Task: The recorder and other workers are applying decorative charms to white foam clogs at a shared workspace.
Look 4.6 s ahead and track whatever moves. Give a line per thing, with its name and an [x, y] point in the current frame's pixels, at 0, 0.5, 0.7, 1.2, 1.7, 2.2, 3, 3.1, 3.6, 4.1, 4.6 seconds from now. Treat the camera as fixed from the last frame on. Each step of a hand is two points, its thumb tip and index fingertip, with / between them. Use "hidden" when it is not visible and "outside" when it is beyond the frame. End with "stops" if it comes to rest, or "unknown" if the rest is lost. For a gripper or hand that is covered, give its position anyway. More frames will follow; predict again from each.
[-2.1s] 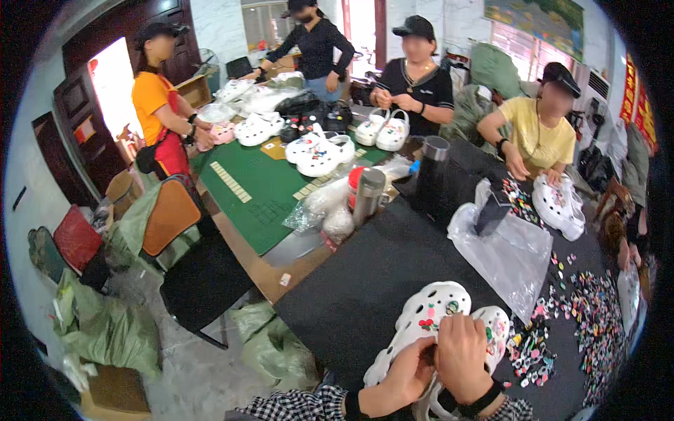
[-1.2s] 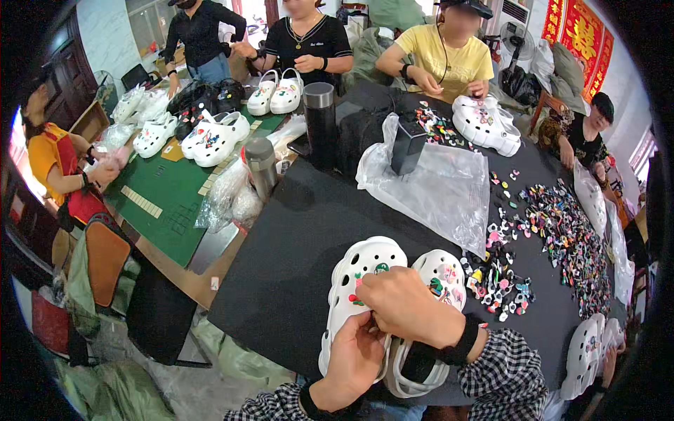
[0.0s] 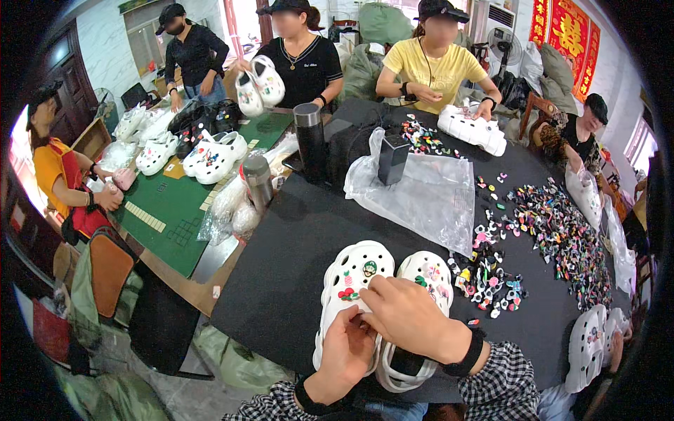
small green and white charm: hidden [360, 297] [360, 297] [361, 292] [357, 297] [358, 295] [355, 294] [353, 294] [354, 292] [389, 291] hidden
left hand: [354, 308]/[361, 307] [354, 306]/[361, 302] [358, 308]/[365, 302] [361, 307]/[367, 302] [363, 317]/[373, 314] [360, 318]/[371, 316] [359, 313]/[369, 311] [359, 314]/[370, 312] [360, 315]/[375, 313] [354, 315]/[359, 309] [357, 317]/[361, 315]
right hand: [367, 315]/[369, 299] [374, 297]/[372, 292] [372, 297]/[371, 289] [369, 294]/[368, 286] [368, 303]/[362, 296] [370, 298]/[371, 293] [370, 300]/[363, 293] [370, 300]/[363, 293] [369, 299]/[360, 292] [400, 300]/[401, 289] [493, 295]/[499, 287]

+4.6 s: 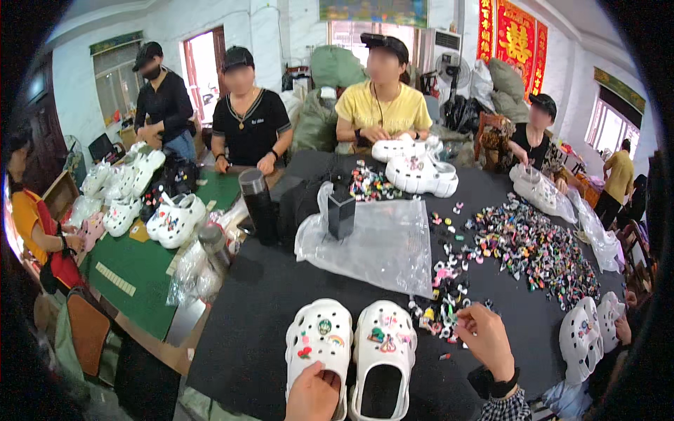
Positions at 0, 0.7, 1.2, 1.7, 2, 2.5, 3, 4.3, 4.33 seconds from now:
left hand: [321, 370]/[325, 369] [313, 367]/[322, 360] [295, 362]/[300, 379] [310, 362]/[323, 351] [312, 364]/[318, 352] [310, 363]/[316, 352] [308, 361]/[317, 351] [325, 363]/[329, 355] [325, 363]/[329, 355]
right hand: [459, 329]/[464, 320] [485, 313]/[486, 301] [494, 314]/[493, 309] [480, 308]/[481, 301] [477, 308]/[477, 301] [480, 305]/[479, 298] [475, 313]/[477, 303] [340, 334]/[334, 321] [338, 332]/[333, 319]

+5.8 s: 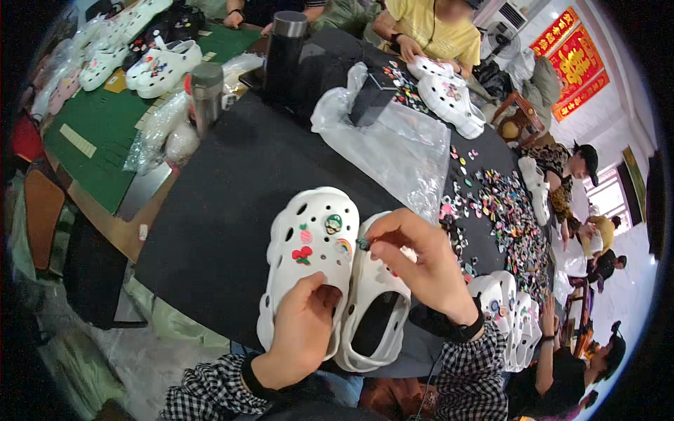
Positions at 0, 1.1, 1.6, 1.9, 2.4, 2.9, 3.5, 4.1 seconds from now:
blue striped charm: [363, 244] [321, 258] [321, 261] [320, 259] [319, 262] hidden hidden hidden
left hand: [318, 274]/[328, 266] [317, 274]/[323, 258] [317, 278]/[321, 259] [319, 279]/[322, 259] [315, 279]/[322, 264] [292, 273]/[308, 265] [280, 270]/[302, 255] [287, 273]/[305, 266]
right hand: [374, 249]/[376, 236] [336, 259]/[333, 250] [338, 259]/[332, 249] [339, 263]/[332, 251] [338, 269]/[332, 259] [321, 287]/[323, 268] [299, 276]/[306, 262] [303, 278]/[304, 259]

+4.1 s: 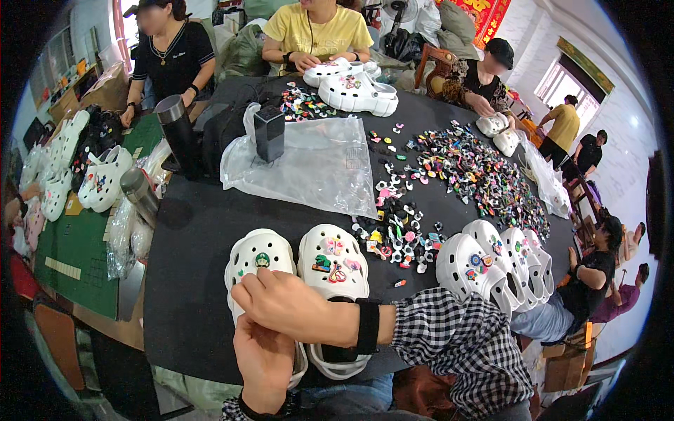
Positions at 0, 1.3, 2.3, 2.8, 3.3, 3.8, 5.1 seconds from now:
small tan charm: hidden hidden hidden hidden hidden [384, 183] [267, 289]
left hand: [249, 312]/[260, 300] [249, 317]/[259, 310] [241, 308]/[260, 295] [251, 309]/[263, 294] [251, 310]/[261, 291] [256, 310]/[267, 294] [265, 305]/[271, 290]
right hand: [264, 311]/[255, 295] [265, 310]/[265, 299] [270, 287]/[263, 271] [410, 186]/[405, 187] [408, 178]/[401, 172] [395, 185]/[380, 176] [270, 284]/[267, 281]

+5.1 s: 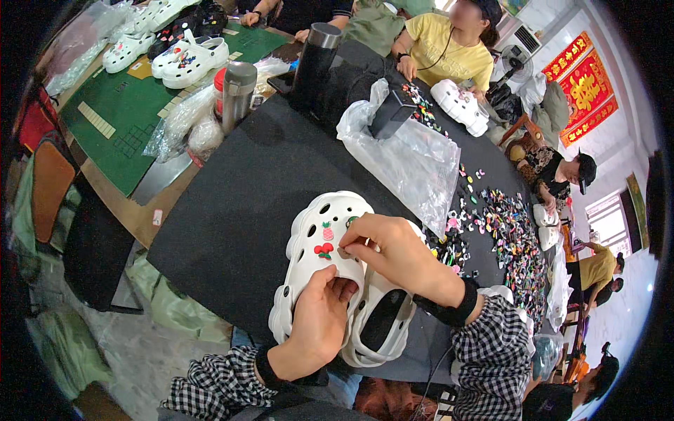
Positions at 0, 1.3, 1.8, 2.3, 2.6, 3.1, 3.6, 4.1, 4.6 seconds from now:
left hand: [330, 267]/[339, 255] [316, 270]/[334, 264] [312, 267]/[328, 263] [306, 260]/[325, 257] [306, 262]/[323, 261] [301, 260]/[313, 249] [315, 263]/[322, 251] [314, 265]/[322, 253] [322, 265]/[328, 251]
right hand: [352, 250]/[348, 246] [339, 275]/[344, 271] [336, 274]/[338, 266] [325, 268]/[332, 258] [336, 261]/[340, 245] [438, 240]/[438, 229] [464, 223]/[464, 220] [474, 219]/[471, 212] [472, 223]/[468, 213]

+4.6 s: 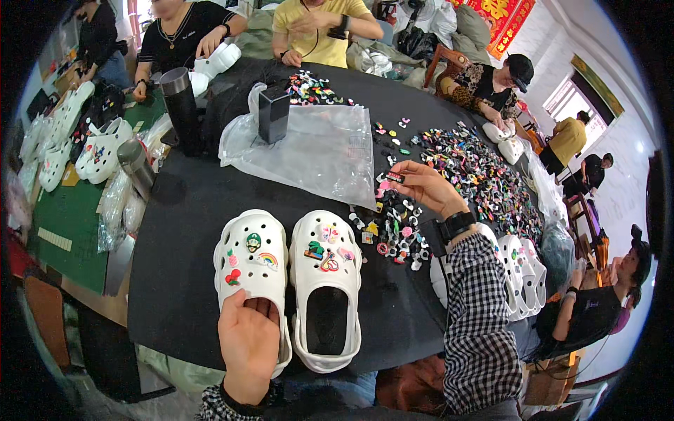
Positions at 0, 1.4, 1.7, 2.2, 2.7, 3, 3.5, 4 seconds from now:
right hand: [403, 177]/[394, 169] [420, 207]/[419, 200] [417, 206]/[409, 197] [417, 211]/[408, 207] [414, 215]/[407, 208] [419, 217]/[414, 211] [424, 228]/[420, 220] [429, 241]/[425, 235]

